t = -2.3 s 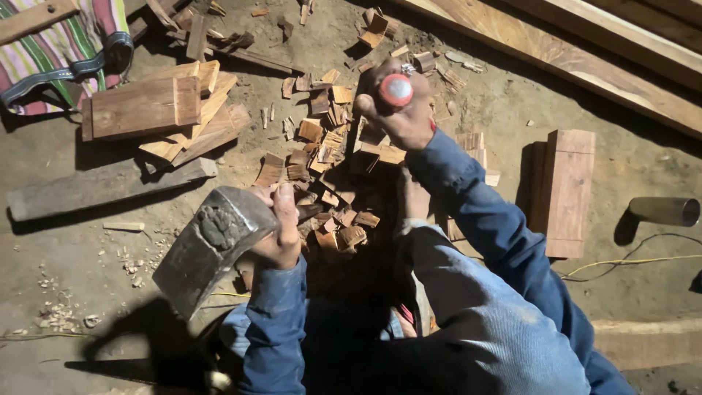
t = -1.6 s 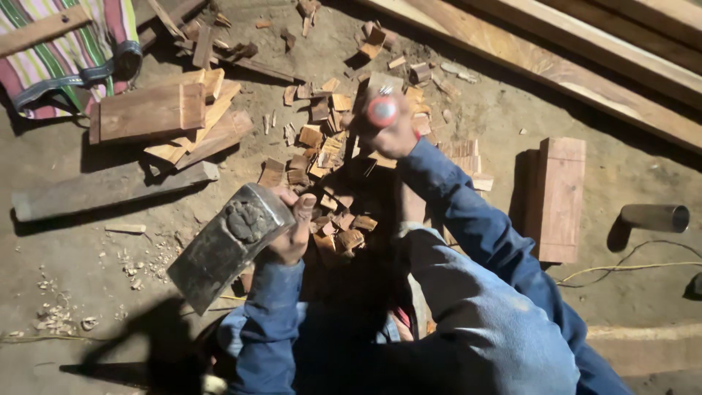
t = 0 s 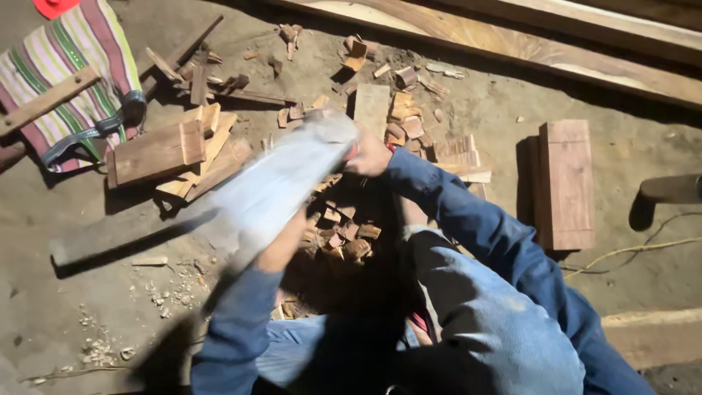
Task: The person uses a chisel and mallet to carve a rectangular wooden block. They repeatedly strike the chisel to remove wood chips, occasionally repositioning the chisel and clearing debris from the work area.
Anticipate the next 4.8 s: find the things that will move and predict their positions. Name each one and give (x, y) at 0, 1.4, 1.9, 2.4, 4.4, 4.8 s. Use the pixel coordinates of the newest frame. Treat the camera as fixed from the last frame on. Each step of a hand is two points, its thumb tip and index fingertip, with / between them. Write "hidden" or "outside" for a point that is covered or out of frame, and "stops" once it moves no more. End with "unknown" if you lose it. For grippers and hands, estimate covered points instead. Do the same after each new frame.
metal adze hammer with dark handle: (287, 176) (226, 270) (230, 255) (228, 263) (317, 163) (245, 177)
red-handled chisel: (352, 153) (385, 106) (386, 108) (377, 116) hidden (357, 151)
left hand: (305, 189)/(297, 177) (290, 215)/(270, 222) (296, 204)/(277, 212) (294, 211)/(275, 219) (308, 189)/(304, 167) (309, 199)/(303, 186)
right hand: (341, 166)/(332, 139) (352, 117)/(374, 117) (354, 118)/(375, 116) (344, 127)/(365, 125) (339, 168)/(334, 119) (342, 169)/(338, 132)

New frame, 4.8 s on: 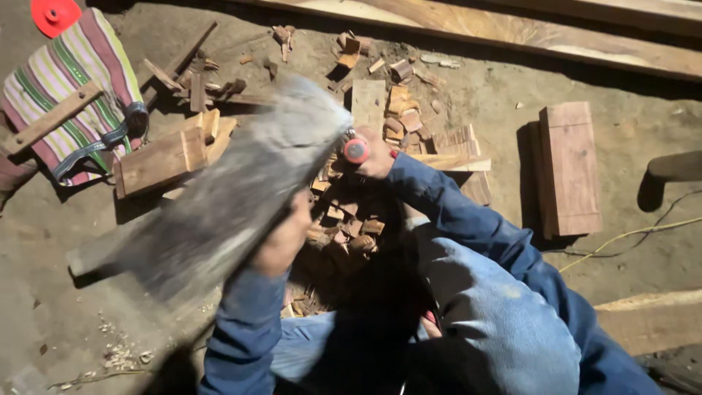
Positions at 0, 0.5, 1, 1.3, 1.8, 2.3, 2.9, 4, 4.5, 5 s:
metal adze hammer with dark handle: (247, 187) (249, 225) (223, 265) (233, 262) (261, 286) (234, 288) (212, 300) (276, 177) (144, 276) (284, 190)
red-handled chisel: (355, 150) (431, 69) (500, 134) (464, 128) (452, 136) (360, 115) (344, 130) (370, 99) (356, 155) (396, 84)
notched rectangular wooden block: (441, 165) (441, 165) (415, 166) (420, 162) (422, 171) (384, 170) stops
left hand: (312, 202)/(305, 189) (315, 205)/(307, 196) (288, 226)/(266, 228) (299, 224)/(262, 216) (324, 252)/(304, 235) (296, 233)/(278, 243) (278, 245)/(259, 256) (317, 224)/(306, 226) (259, 240)/(246, 249) (316, 235)/(296, 243)
right hand: (343, 169)/(335, 132) (404, 66)/(414, 71) (444, 160)/(442, 151) (456, 135)/(449, 134) (410, 151)/(420, 148) (342, 141)/(349, 119) (320, 148)/(345, 134) (345, 111)/(356, 107) (341, 163)/(350, 149) (364, 85)/(379, 99)

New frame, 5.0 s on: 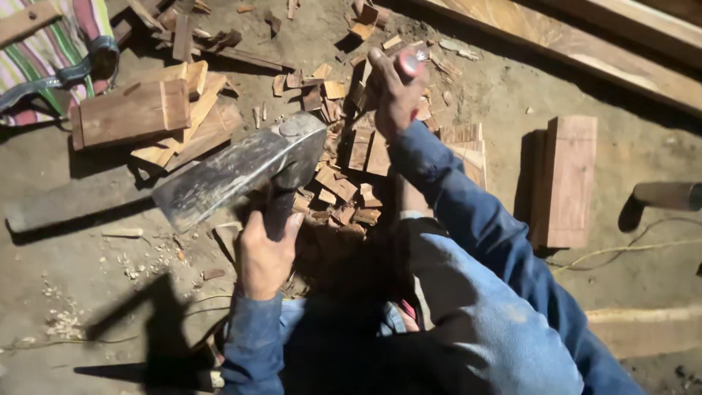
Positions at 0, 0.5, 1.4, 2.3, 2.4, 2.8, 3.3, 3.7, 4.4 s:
metal adze hammer with dark handle: (269, 162) (294, 190) (325, 232) (343, 91) (346, 78) (347, 69) (365, 79) (355, 113) (356, 63)
red-handled chisel: (408, 64) (411, 87) (421, 98) stops
notched rectangular wooden block: (400, 156) (400, 156) (401, 154) (409, 146) (411, 145) stops
left hand: (299, 217)/(275, 221) (313, 248)/(294, 247) (330, 280)/(313, 271) (328, 198)/(332, 212) (327, 201)/(330, 216) (332, 183)/(338, 195) (348, 180)/(343, 177) (334, 180)/(336, 172) (333, 167)/(336, 179)
right hand: (373, 58)/(386, 76) (366, 94)/(369, 85) (399, 154)/(401, 119) (396, 167)/(404, 135) (395, 167)/(403, 133) (394, 153)/(395, 126) (394, 159)/(398, 125) stops

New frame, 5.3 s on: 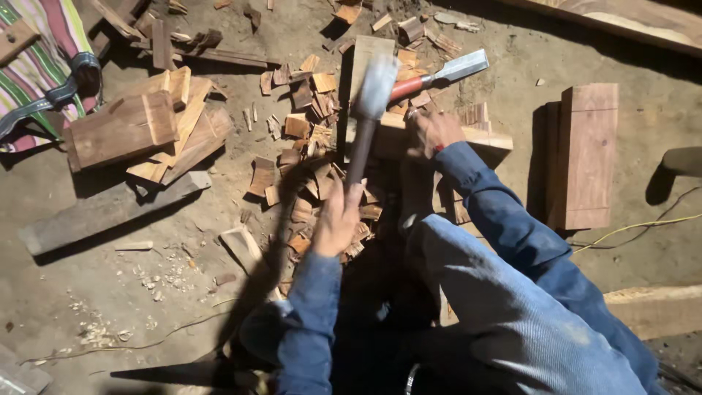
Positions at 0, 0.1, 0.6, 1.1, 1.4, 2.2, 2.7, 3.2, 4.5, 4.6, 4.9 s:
metal adze hammer with dark handle: (372, 104) (368, 97) (363, 118) (370, 91) (323, 57) (351, 76) (335, 60) (347, 73) (372, 63) (374, 105) (326, 53)
left hand: (348, 182)/(346, 163) (352, 185)/(356, 179) (352, 186)/(355, 183) (353, 179)/(356, 194) (311, 184)/(321, 196) (338, 198)/(345, 208) (325, 187)/(334, 198) (329, 184)/(337, 192) (346, 183)/(349, 198) (354, 186)/(357, 194) (310, 191)/(318, 203)
right hand: (408, 150)/(412, 115) (403, 144)/(407, 113) (405, 152)/(409, 113) (406, 150)/(409, 106) (404, 142)/(408, 96) (409, 154)/(411, 106) (409, 150)/(411, 105) (407, 149)/(409, 104) (410, 152)/(413, 111) stops

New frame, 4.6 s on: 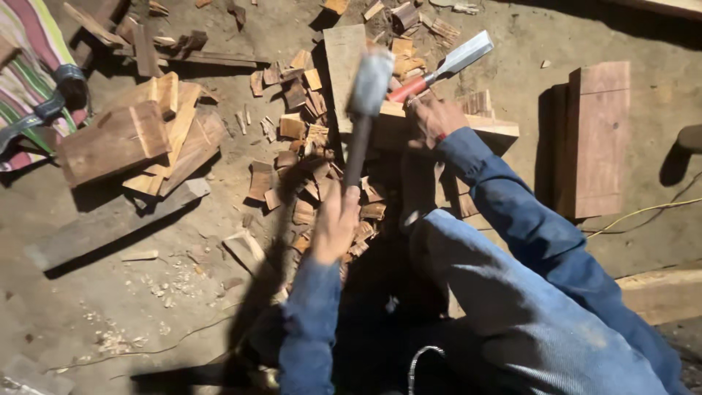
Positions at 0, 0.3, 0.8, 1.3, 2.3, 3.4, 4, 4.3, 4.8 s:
metal adze hammer with dark handle: (369, 99) (313, 50) (338, 46) (352, 63) (370, 120) (356, 114) (359, 127) (336, 185) (346, 224)
notched rectangular wooden block: (441, 126) (436, 129) (441, 122) (441, 121) (445, 125) (446, 124) (448, 122) (443, 116) (453, 117)
left hand: (354, 185)/(358, 192) (308, 197)/(317, 207) (323, 182)/(331, 196) (335, 187)/(345, 198) (360, 187)/(365, 197) (354, 183)/(359, 197) (357, 203)/(366, 212) (337, 260)/(324, 250) (354, 280)/(336, 269)
right hand: (410, 144)/(413, 96) (408, 141)/(411, 96) (411, 142)/(413, 89) (410, 126)/(407, 88) (415, 136)/(416, 85) (416, 125)/(414, 90) (421, 133)/(424, 90) (411, 125)/(413, 68) (391, 122)/(378, 107)

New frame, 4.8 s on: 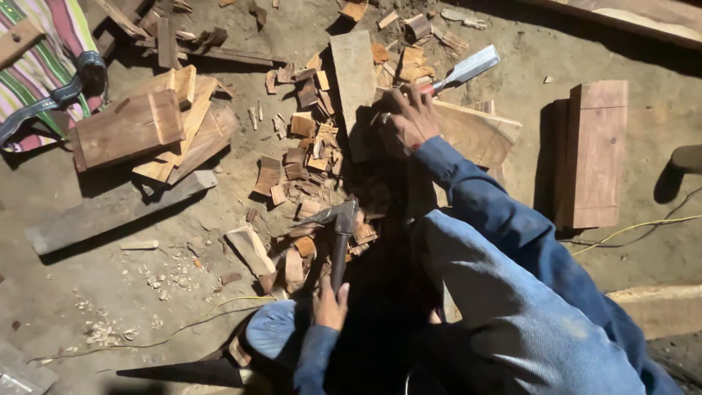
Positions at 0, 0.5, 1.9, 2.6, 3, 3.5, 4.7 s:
metal adze hammer with dark handle: (342, 228) (344, 226) (354, 216) (350, 218) (351, 218) (352, 219) (304, 207)
red-handled chisel: (448, 80) (448, 80) (417, 49) (341, 115) (352, 108) (360, 98) hidden
notched rectangular wooden block: (450, 129) (449, 127) (401, 152) stops
left hand: (347, 283)/(330, 272) (352, 275)/(334, 263) (361, 263)/(335, 246) (363, 261)/(337, 245) (366, 261)/(342, 243) (366, 266)/(354, 252) (312, 231)/(306, 224)
right hand: (391, 132)/(379, 117) (382, 121)/(378, 111) (425, 32)/(422, 29) (351, 133)/(336, 102) (349, 131)/(355, 97) (345, 111)/(359, 88) (345, 150)/(347, 122)

